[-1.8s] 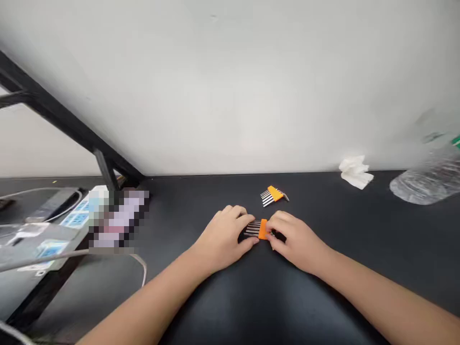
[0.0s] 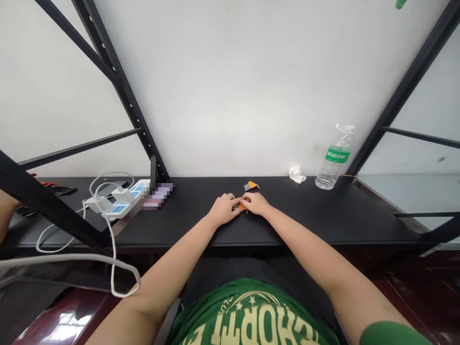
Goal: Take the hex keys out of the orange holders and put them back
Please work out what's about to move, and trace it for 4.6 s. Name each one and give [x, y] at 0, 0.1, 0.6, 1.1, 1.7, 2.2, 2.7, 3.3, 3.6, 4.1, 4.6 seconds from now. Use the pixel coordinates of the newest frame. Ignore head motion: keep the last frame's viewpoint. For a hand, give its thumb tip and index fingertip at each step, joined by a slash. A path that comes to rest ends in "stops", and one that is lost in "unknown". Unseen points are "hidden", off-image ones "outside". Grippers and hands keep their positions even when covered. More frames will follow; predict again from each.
right hand: [242, 200]/[244, 203] [245, 203]/[244, 204] [250, 199]/[249, 201] [250, 202]/[249, 204] [254, 207]/[255, 207] [253, 210]/[260, 212] [253, 207]/[259, 212] [256, 205]/[260, 209] [255, 203]/[254, 203] [259, 203]/[257, 204] [259, 205]/[258, 206]

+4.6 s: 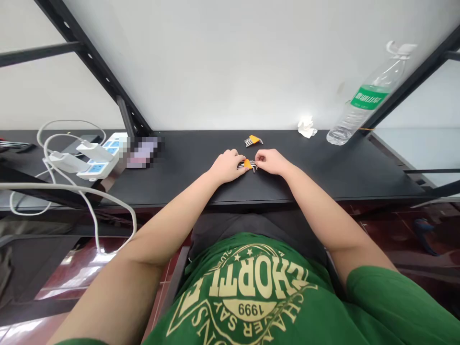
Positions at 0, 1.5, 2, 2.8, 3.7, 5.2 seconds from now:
orange hex key holder: [247, 164] [243, 163] [242, 163] [239, 161] stops
left hand: [247, 168]/[245, 161] [243, 166]/[245, 159] [243, 166]/[243, 162] [241, 164]/[237, 162] [242, 166]/[243, 164] [239, 164]/[237, 164]
right hand: [258, 163]/[257, 164] [249, 158]/[247, 163] [247, 159]/[245, 157] [246, 165]/[245, 166] [248, 168]/[250, 164] [249, 154]/[248, 158]

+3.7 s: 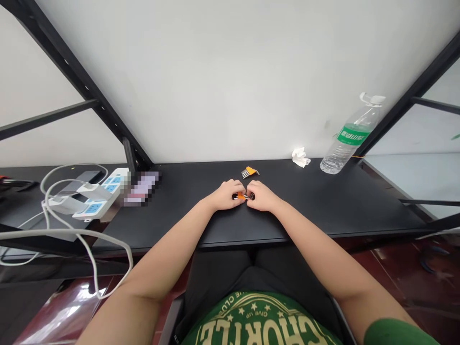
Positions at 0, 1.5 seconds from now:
right hand: [249, 201]/[250, 198] [249, 186]/[249, 191]

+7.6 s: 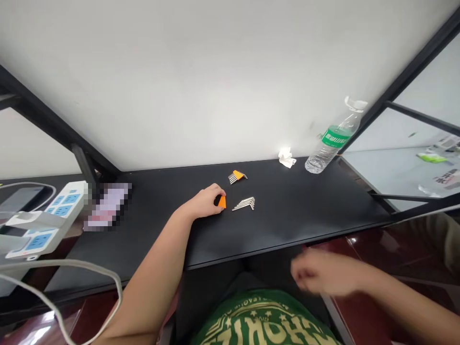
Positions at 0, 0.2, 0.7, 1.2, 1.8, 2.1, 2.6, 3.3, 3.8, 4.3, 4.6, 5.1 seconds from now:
orange hex key holder: [222, 202] [222, 199] [225, 186] [229, 187] [230, 189] [232, 192] [231, 190] [233, 191] [229, 194] stops
largest silver hex key: [241, 207] [241, 207] [241, 207] [244, 193] [244, 195] [244, 199] [241, 198] [239, 202] [233, 202] stops
left hand: [221, 207]/[225, 198] [221, 206]/[223, 195] [230, 194]/[225, 179] [233, 196]/[228, 180] [234, 198]/[231, 181] [236, 202]/[235, 186] [235, 197]/[231, 182] [237, 200]/[237, 183] [230, 202]/[235, 192] stops
right hand: [289, 266]/[292, 268] [257, 205]/[254, 208] [247, 210]/[244, 213] [246, 197]/[248, 197] [248, 196]/[249, 199] [246, 197]/[246, 200] [241, 194]/[242, 192] [236, 197]/[240, 196] [251, 204]/[249, 207] [251, 206]/[251, 207] [250, 205]/[249, 206] [250, 202]/[249, 203]

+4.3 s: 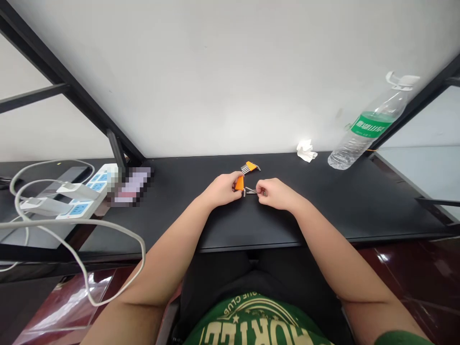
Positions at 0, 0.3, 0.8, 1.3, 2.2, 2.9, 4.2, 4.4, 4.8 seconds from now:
large silver hex key: [252, 190] [252, 191] [252, 187] [253, 188] [253, 189] [240, 185] [248, 188] stops
medium silver hex key: hidden hidden hidden hidden hidden [253, 194] [252, 184] stops
right hand: [262, 198]/[261, 198] [260, 196]/[260, 197] [261, 193]/[260, 194] [260, 191]/[260, 192] [254, 189]/[257, 189] [264, 195]/[263, 198] [261, 185]/[260, 188] [261, 185]/[260, 188] [251, 186]/[251, 187]

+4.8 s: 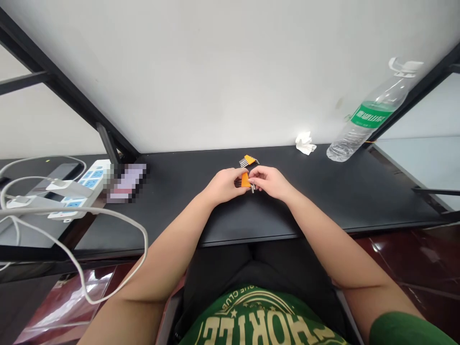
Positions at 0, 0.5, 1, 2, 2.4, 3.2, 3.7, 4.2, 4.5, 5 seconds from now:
small silver hex key: [255, 183] [255, 183] [256, 181] [253, 178] [253, 178] [251, 177] [246, 174] hidden hidden hidden
smallest silver hex key: hidden hidden [257, 183] [257, 183] [257, 183] [257, 183] [257, 183] [257, 183] [257, 182] [249, 176]
left hand: [247, 188]/[249, 180] [243, 186]/[245, 172] [242, 186]/[246, 172] [244, 188]/[248, 173] [248, 189]/[252, 180] [249, 187]/[249, 171] [247, 184]/[247, 167] [239, 185]/[244, 169] stops
right hand: [250, 180]/[250, 181] [263, 188]/[262, 191] [264, 188]/[264, 191] [262, 179]/[258, 183] [253, 180]/[252, 182] [248, 179]/[254, 182] [257, 177]/[262, 182] [265, 183]/[264, 187] [265, 184]/[265, 189] [258, 179]/[257, 182]

